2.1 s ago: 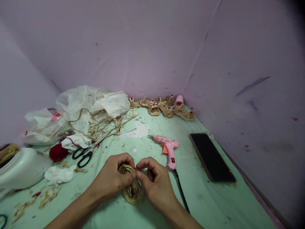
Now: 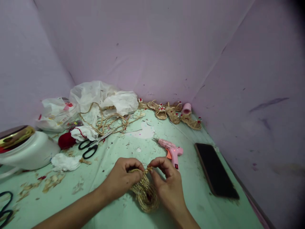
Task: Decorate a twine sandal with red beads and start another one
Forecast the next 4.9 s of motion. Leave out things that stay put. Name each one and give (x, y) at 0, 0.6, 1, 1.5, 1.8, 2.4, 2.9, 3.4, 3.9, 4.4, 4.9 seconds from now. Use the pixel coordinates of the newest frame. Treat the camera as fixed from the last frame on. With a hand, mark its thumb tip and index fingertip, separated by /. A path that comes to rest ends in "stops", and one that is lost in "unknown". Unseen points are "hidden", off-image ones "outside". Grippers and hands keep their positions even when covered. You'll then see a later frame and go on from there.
braided twine sandal: (145, 191) (146, 183) (145, 185) (147, 189) (141, 196) (139, 192) (140, 193) (141, 193) (138, 190) stops
left hand: (144, 174)/(144, 176) (144, 169)/(143, 169) (145, 171)/(143, 171) (144, 175)/(140, 171) (142, 177)/(141, 175) (130, 158)/(130, 158) (135, 174)/(140, 178) (132, 176)/(139, 178) (128, 156)/(132, 150) (139, 172)/(137, 175) (138, 170)/(138, 171)
right hand: (152, 170)/(152, 168) (158, 162)/(159, 157) (145, 170)/(142, 171) (145, 171)/(145, 171) (143, 174)/(144, 175) (141, 174)/(143, 175) (140, 172)/(139, 172) (139, 173)/(137, 173) (138, 172)/(137, 175) (138, 173)/(137, 170) (138, 170)/(138, 173)

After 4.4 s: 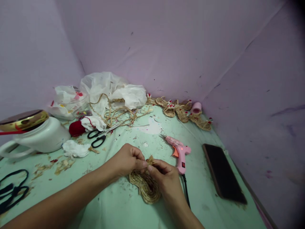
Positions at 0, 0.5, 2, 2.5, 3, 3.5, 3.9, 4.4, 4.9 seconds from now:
left hand: (148, 165)/(145, 168) (146, 163)/(146, 164) (147, 167)/(146, 172) (146, 169)/(143, 175) (147, 166)/(144, 169) (137, 162)/(136, 168) (140, 162)/(139, 168) (146, 163)/(145, 171) (147, 166)/(145, 175)
right hand: (147, 166)/(146, 163) (146, 163)/(146, 166) (146, 167)/(148, 166) (148, 166)/(148, 168) (150, 167)/(148, 168) (145, 174)/(145, 177) (146, 169)/(149, 172) (147, 170)/(147, 171) (148, 172)/(149, 173)

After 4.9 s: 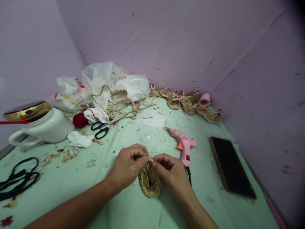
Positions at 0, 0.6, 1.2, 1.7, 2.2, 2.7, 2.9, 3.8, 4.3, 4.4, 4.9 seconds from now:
braided twine sandal: (149, 178) (145, 170) (151, 164) (154, 162) (155, 162) (161, 159) (159, 160) (159, 159) (160, 157) (160, 158) (156, 157)
black-handled scissors: (107, 124) (107, 124) (106, 123) (105, 125) (108, 128) (140, 170) (138, 161) (138, 158) (137, 156) (138, 158) (139, 158)
left hand: (149, 157)/(148, 165) (140, 145)/(140, 148) (105, 132)/(108, 133) (100, 132)/(103, 131) (106, 129)/(112, 126) (135, 166)/(146, 182) (133, 155)/(143, 169) (131, 148)/(145, 169) (131, 149)/(143, 162) (132, 153)/(143, 164) (133, 156)/(146, 165)
right hand: (150, 163)/(151, 164) (149, 162)/(148, 162) (153, 157)/(156, 152) (155, 155)/(156, 153) (154, 156)/(155, 151) (162, 154)/(158, 150) (161, 154)/(157, 151) (159, 156)/(158, 154) (160, 158)/(158, 156) (160, 159)/(157, 157) (157, 161)/(154, 157)

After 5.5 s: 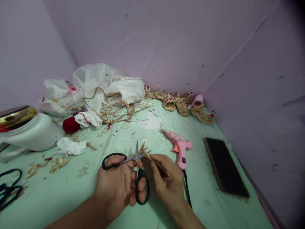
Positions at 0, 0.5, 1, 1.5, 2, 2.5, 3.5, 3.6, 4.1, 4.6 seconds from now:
braided twine sandal: (152, 162) (153, 163) (158, 164) (155, 168) (158, 173) (156, 177) (155, 178) (153, 173) (152, 172) (155, 175)
black-handled scissors: (133, 161) (131, 163) (104, 142) (111, 140) (110, 139) (110, 139) (110, 139) (110, 139) (107, 139) (115, 146)
left hand: (126, 157)/(142, 167) (126, 158)/(137, 170) (105, 147)/(105, 142) (112, 143)/(112, 137) (154, 159)/(159, 165) (149, 159)/(153, 169) (147, 162)/(151, 162) (139, 153)/(143, 151) (103, 148)/(104, 145) unknown
right hand: (153, 164)/(148, 159) (158, 162)/(153, 158) (160, 156)/(161, 153) (156, 158)/(154, 158) (154, 160)/(150, 158) (152, 164)/(149, 161) (153, 164)/(152, 166) (154, 162)/(153, 165) (154, 162)/(153, 165) (156, 163)/(155, 167)

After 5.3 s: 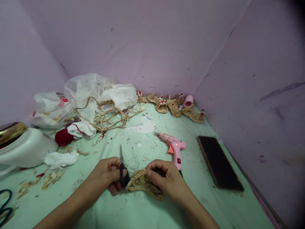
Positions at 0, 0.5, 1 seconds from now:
black-handled scissors: (122, 169) (114, 164) (116, 189)
left hand: (130, 171)/(123, 173) (122, 165)/(122, 164) (101, 200)/(122, 181)

